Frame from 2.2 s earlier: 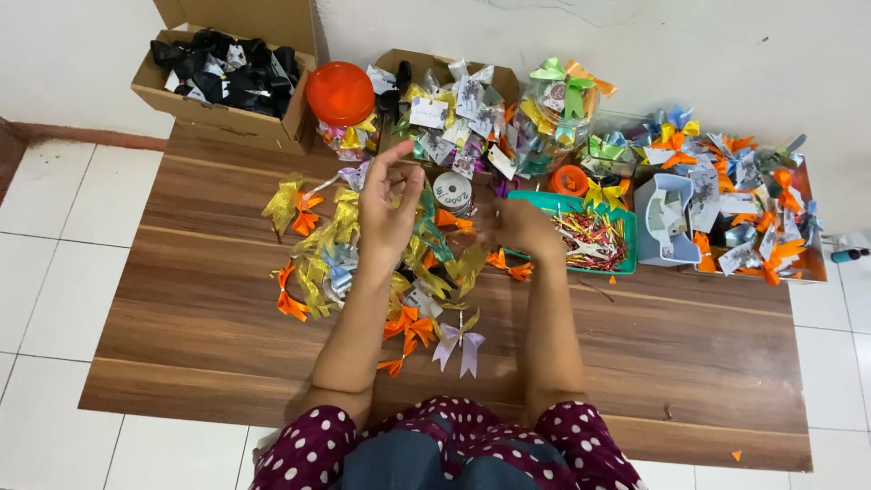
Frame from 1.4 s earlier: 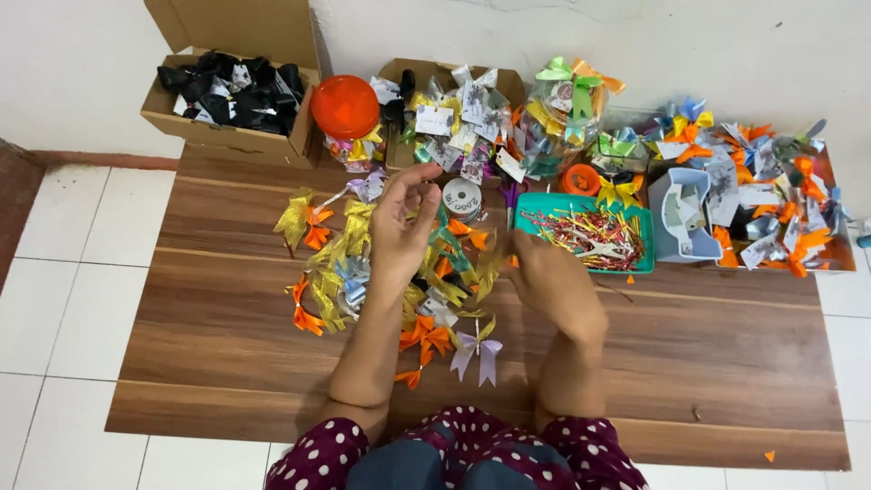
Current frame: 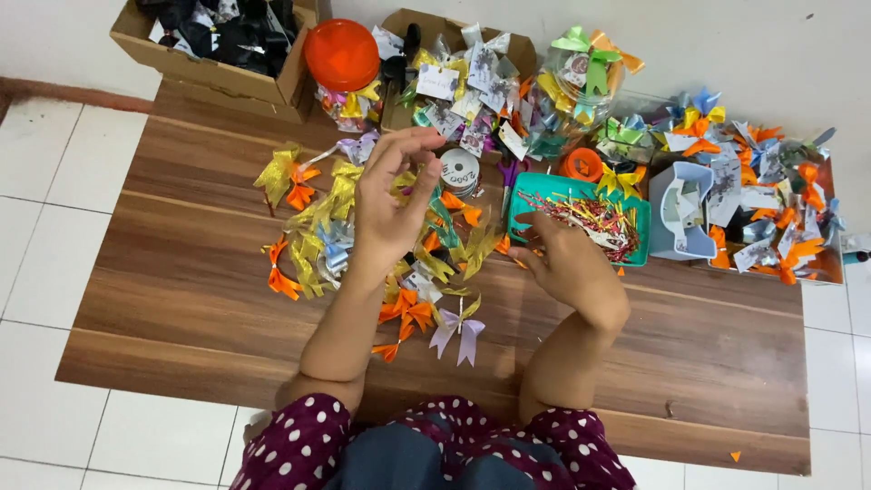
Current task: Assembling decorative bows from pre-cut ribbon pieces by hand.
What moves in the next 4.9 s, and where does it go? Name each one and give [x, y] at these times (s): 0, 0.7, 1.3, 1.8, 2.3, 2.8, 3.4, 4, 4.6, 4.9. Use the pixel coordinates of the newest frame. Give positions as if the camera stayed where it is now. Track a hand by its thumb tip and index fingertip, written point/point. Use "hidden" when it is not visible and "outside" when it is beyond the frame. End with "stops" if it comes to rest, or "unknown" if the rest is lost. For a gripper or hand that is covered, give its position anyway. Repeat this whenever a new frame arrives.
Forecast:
teal ribbon with gold stripes: [442, 220] [442, 220] [444, 220] [493, 211] [542, 198] [566, 221] [528, 199] [582, 238] [606, 254] [579, 242]
left hand: [442, 157]/[447, 140] [457, 163]/[462, 147] [461, 171]/[465, 152] [480, 189]/[482, 171] [521, 247]/[517, 207] [535, 257]/[540, 223] [514, 197]/[516, 194] [514, 254]/[521, 245] [521, 292]/[519, 290] [527, 282]/[521, 273]
right hand: [515, 254]/[519, 224] [512, 251]/[513, 222] [434, 223]/[444, 205] [488, 212]/[497, 211] [544, 186]/[551, 179] [557, 197]/[557, 184] [534, 159]/[525, 176] [624, 189]/[589, 177] [651, 184]/[620, 175] [624, 170]/[601, 175]

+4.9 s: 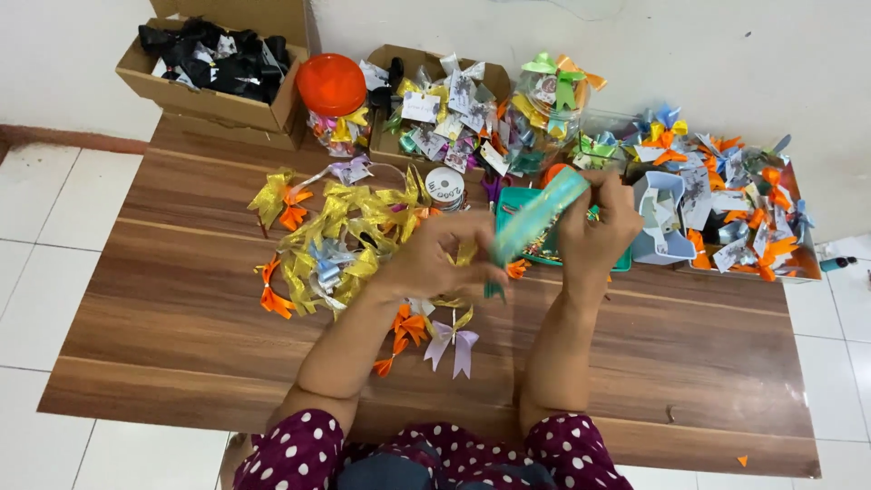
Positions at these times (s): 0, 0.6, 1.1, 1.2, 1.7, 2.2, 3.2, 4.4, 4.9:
teal ribbon with gold stripes: [536, 218] [493, 201] [507, 228] [511, 226] [521, 206] [502, 205] [518, 216] [511, 214] [494, 194]
left hand: [506, 277]/[501, 271] [481, 215]/[482, 203] [483, 215]/[485, 203] [490, 233]/[498, 216] [495, 231]/[497, 225] [500, 229]/[498, 213] [489, 232]/[497, 203] [491, 241]/[501, 214] [495, 216]/[485, 207]
right hand: [591, 177]/[569, 181] [526, 196]/[523, 190] [541, 222]/[537, 224] [551, 213]/[539, 211] [561, 206]/[564, 199] [531, 207]/[536, 190] [525, 221]/[542, 180] [524, 228]/[574, 161] [501, 215]/[568, 153]

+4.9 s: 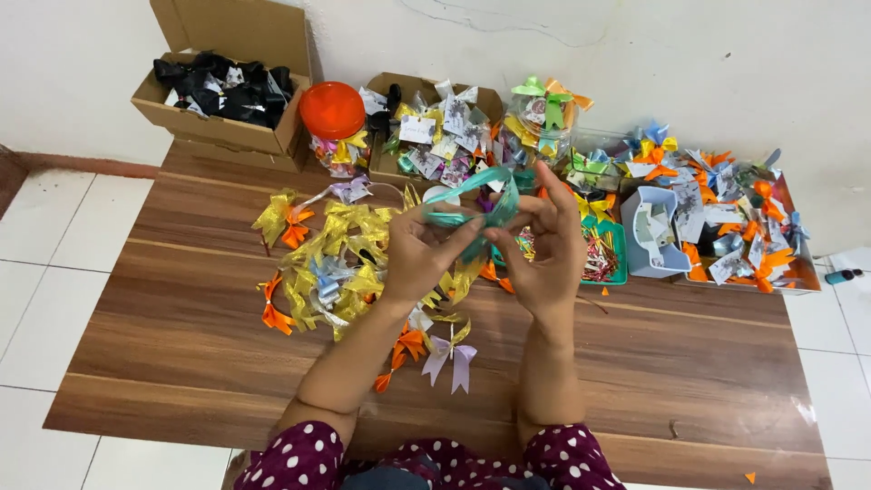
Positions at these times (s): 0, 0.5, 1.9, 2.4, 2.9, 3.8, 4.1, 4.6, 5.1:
teal ribbon with gold stripes: [479, 204] [490, 205] [487, 240] [489, 228] [479, 209] [489, 220] [490, 231] stops
left hand: [482, 226]/[473, 218] [488, 237]/[481, 226] [478, 249]/[488, 241] [490, 250]/[490, 235] [466, 213]/[462, 204] [486, 234]/[482, 226] [489, 240]/[488, 235] [494, 240]/[493, 226] [495, 236]/[488, 230]
right hand: [487, 225]/[546, 163] [501, 215]/[559, 162] [495, 234]/[496, 239] [490, 226]/[517, 192] [495, 233]/[552, 162] [495, 222]/[509, 202] [493, 239]/[500, 229] [504, 229]/[505, 230] [508, 223]/[505, 225]

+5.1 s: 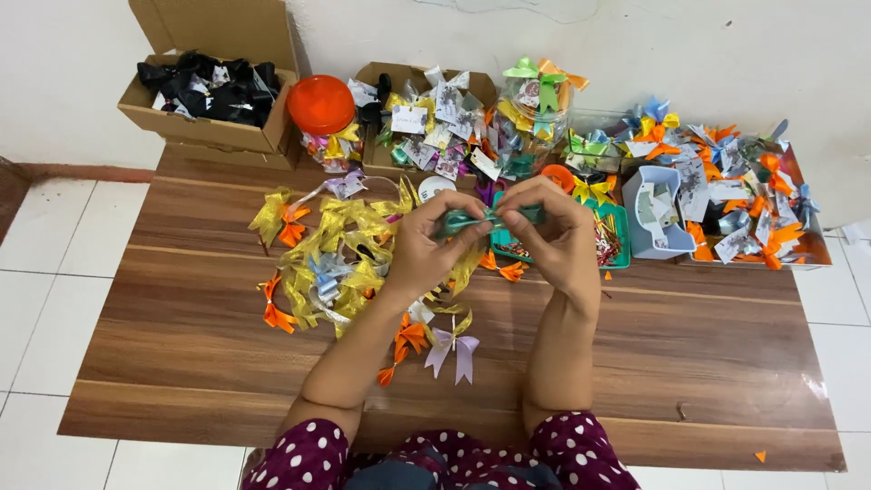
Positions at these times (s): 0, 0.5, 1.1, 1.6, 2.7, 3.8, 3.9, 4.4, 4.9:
teal ribbon with gold stripes: [489, 218] [481, 217] [495, 207] [499, 208] [488, 222] [491, 220] [492, 219] [471, 199] [446, 197]
left hand: [489, 225]/[481, 218] [476, 217]/[475, 214] [492, 229]/[491, 201] [488, 231]/[487, 198] [484, 238]/[486, 221] [496, 227]/[492, 215] [494, 225]/[490, 213] [468, 197]/[463, 197] [443, 191]/[440, 193]
right hand: [501, 210]/[498, 213] [489, 221]/[488, 210] [503, 207]/[508, 202] [507, 205]/[511, 200] [498, 219]/[496, 226] [503, 213]/[495, 214] [501, 212]/[495, 213] [490, 209]/[493, 169] [468, 219]/[466, 217]

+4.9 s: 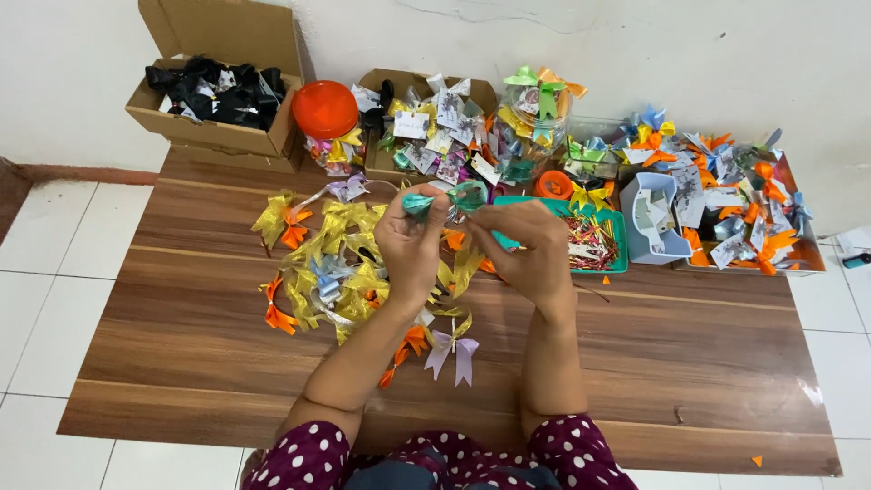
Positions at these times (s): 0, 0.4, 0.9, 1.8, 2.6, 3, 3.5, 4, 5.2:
teal ribbon with gold stripes: [448, 201] [462, 206] [463, 208] [468, 205] [477, 210] [465, 205] [468, 207] stops
left hand: [445, 196]/[442, 198] [462, 202]/[457, 203] [464, 206]/[456, 204] [466, 212]/[458, 207] [474, 211]/[470, 210] [466, 202]/[461, 199] stops
right hand: [469, 223]/[467, 221] [472, 231]/[493, 197] [439, 235]/[473, 165] [442, 238]/[476, 170] [492, 228]/[493, 207] [641, 237]/[643, 232] [552, 225]/[546, 217] [527, 236]/[527, 230] [521, 217]/[524, 213]

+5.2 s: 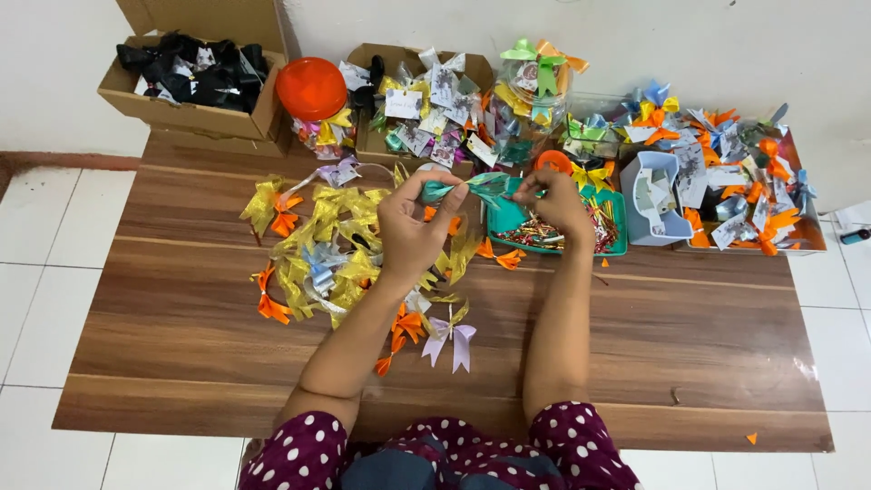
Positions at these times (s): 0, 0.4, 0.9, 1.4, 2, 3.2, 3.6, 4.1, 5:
teal ribbon with gold stripes: [468, 188] [466, 188] [479, 196] [489, 214] [493, 218] [510, 259] [504, 251] [484, 213] [460, 192]
metallic twist tie: [523, 199] [550, 174] [523, 204] [500, 213] [496, 214] [510, 250] [504, 245] [480, 211] [459, 206]
left hand: [464, 187]/[459, 182] [464, 188]/[459, 186] [478, 196]/[472, 195] [492, 222]/[488, 211] [495, 218]/[494, 209] [504, 265]/[505, 262] [499, 257]/[496, 251] [481, 223]/[475, 218] [455, 199]/[450, 197]
right hand: [517, 198]/[520, 194] [550, 157]/[555, 150] [516, 216]/[527, 213] [504, 192]/[508, 200] [499, 194]/[504, 196] [503, 220]/[503, 206] [504, 224]/[499, 229] [475, 203]/[474, 201] [496, 213]/[512, 202]

